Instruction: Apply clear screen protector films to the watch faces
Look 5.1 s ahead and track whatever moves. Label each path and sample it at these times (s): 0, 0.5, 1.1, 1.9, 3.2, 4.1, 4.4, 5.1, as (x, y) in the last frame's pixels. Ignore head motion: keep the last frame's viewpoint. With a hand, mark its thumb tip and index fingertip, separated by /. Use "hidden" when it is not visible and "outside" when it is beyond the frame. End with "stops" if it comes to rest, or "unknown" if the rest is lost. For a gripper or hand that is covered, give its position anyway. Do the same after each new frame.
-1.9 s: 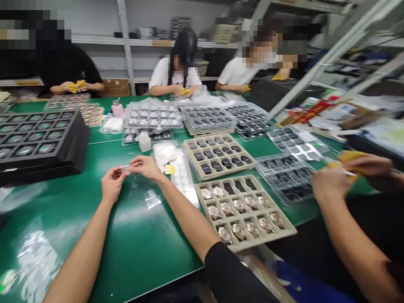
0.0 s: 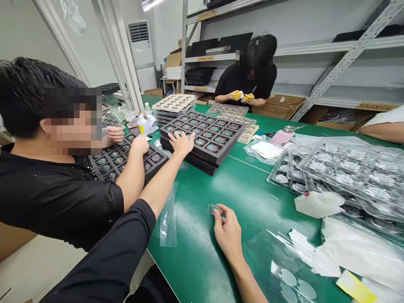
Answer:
small clear plastic film packet: (213, 210) (210, 211) (239, 200) (233, 198) (240, 199) (254, 204) (256, 203) (256, 200)
left hand: (193, 133)/(183, 133) (189, 137)/(180, 133) (242, 199)/(247, 194) (240, 215)/(236, 200) unknown
right hand: (216, 210)/(216, 207) (214, 213)/(211, 208) (244, 213)/(245, 206) (244, 211)/(245, 208) (253, 213)/(257, 217) (267, 213)/(261, 211) (265, 214)/(265, 211) (267, 214)/(269, 213)

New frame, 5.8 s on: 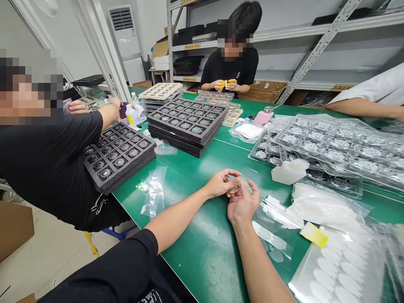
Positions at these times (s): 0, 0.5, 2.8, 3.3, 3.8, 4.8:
small clear plastic film packet: (241, 181) (241, 181) (262, 182) stops

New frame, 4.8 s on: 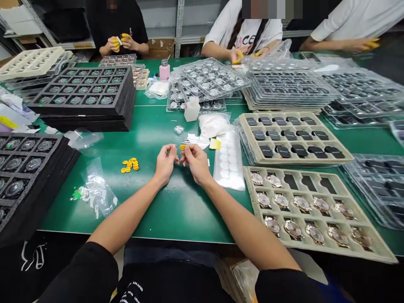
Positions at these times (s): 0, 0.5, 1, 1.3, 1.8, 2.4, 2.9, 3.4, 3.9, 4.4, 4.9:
yellow rubber finger cot: (182, 148) (180, 152) (181, 156) (182, 154) (181, 153) (182, 150) (174, 148) (179, 151) (173, 152) (178, 156) (179, 158)
left hand: (176, 146)/(175, 147) (181, 150)/(178, 155) (183, 154)/(181, 160) (178, 149)/(183, 156) (179, 151)/(187, 152) (178, 155)/(188, 154) (166, 147)/(189, 149) (173, 149)/(190, 149) (176, 149)/(183, 159) (180, 151)/(180, 165) (176, 146)/(174, 168)
right hand: (184, 144)/(182, 150) (181, 150)/(181, 153) (181, 151)/(183, 158) (185, 150)/(184, 150) (176, 158)/(176, 158) (177, 156)/(176, 158) (176, 159)/(183, 148) (178, 158)/(187, 159) (176, 165)/(190, 161) (172, 163)/(193, 169) (182, 160)/(188, 157)

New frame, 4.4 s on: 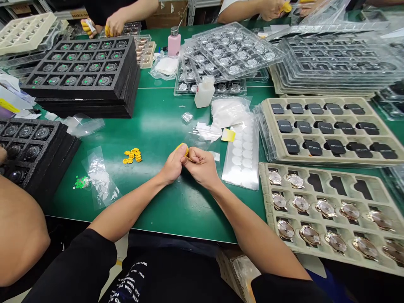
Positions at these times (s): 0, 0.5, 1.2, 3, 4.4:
yellow rubber finger cot: (183, 149) (184, 152) (184, 139) (179, 133) (175, 138)
yellow rubber finger cot: hidden hidden hidden (169, 149) (203, 146)
left hand: (186, 143)/(185, 159) (182, 137)/(178, 162) (181, 143)/(196, 159) (173, 134)/(191, 131) (183, 141)/(185, 138)
right hand: (176, 157)/(200, 164) (188, 155)/(195, 151) (194, 144)/(199, 142) (173, 149)/(181, 152) (205, 133)/(200, 134)

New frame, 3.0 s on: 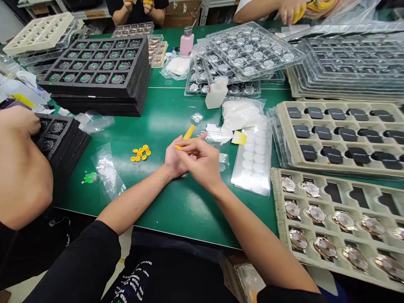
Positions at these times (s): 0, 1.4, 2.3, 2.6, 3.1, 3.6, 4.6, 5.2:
yellow rubber finger cot: (189, 133) (185, 137) (182, 136) (187, 137) (181, 137) (188, 140) (188, 136) (194, 140)
yellow rubber finger cot: (179, 148) (214, 147) (197, 144) (199, 147) (195, 146) (193, 149) (198, 141) (201, 140)
left hand: (183, 133)/(201, 132) (193, 141)/(195, 138) (199, 143)/(194, 132) (204, 149)/(197, 136) (199, 145)/(190, 135) (196, 147)/(197, 139) (190, 142)/(196, 129) (190, 150)/(203, 134)
right hand: (184, 148)/(191, 151) (216, 134)/(211, 135) (199, 143)/(199, 147) (202, 142)/(202, 147) (198, 144)/(197, 149) (198, 147)/(199, 149) (189, 150)/(188, 152) (187, 154)/(186, 156)

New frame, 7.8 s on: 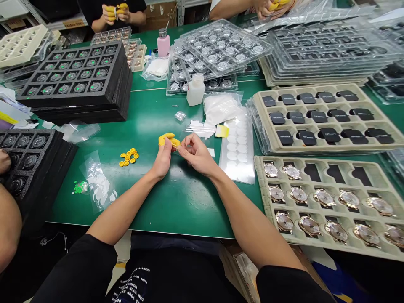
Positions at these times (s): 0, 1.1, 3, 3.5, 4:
yellow rubber finger cot: (166, 137) (181, 145) (170, 141) (173, 143) (173, 144)
yellow rubber finger cot: (175, 142) (179, 175) (178, 139) (181, 141) (177, 144)
left hand: (166, 135)/(174, 138) (186, 169)/(191, 170) (170, 143)/(183, 135) (176, 154)/(191, 145) (179, 158)/(191, 145)
right hand: (177, 149)/(186, 148) (175, 153)/(190, 150) (182, 146)/(176, 138) (182, 144)/(187, 148) (182, 147)/(173, 139)

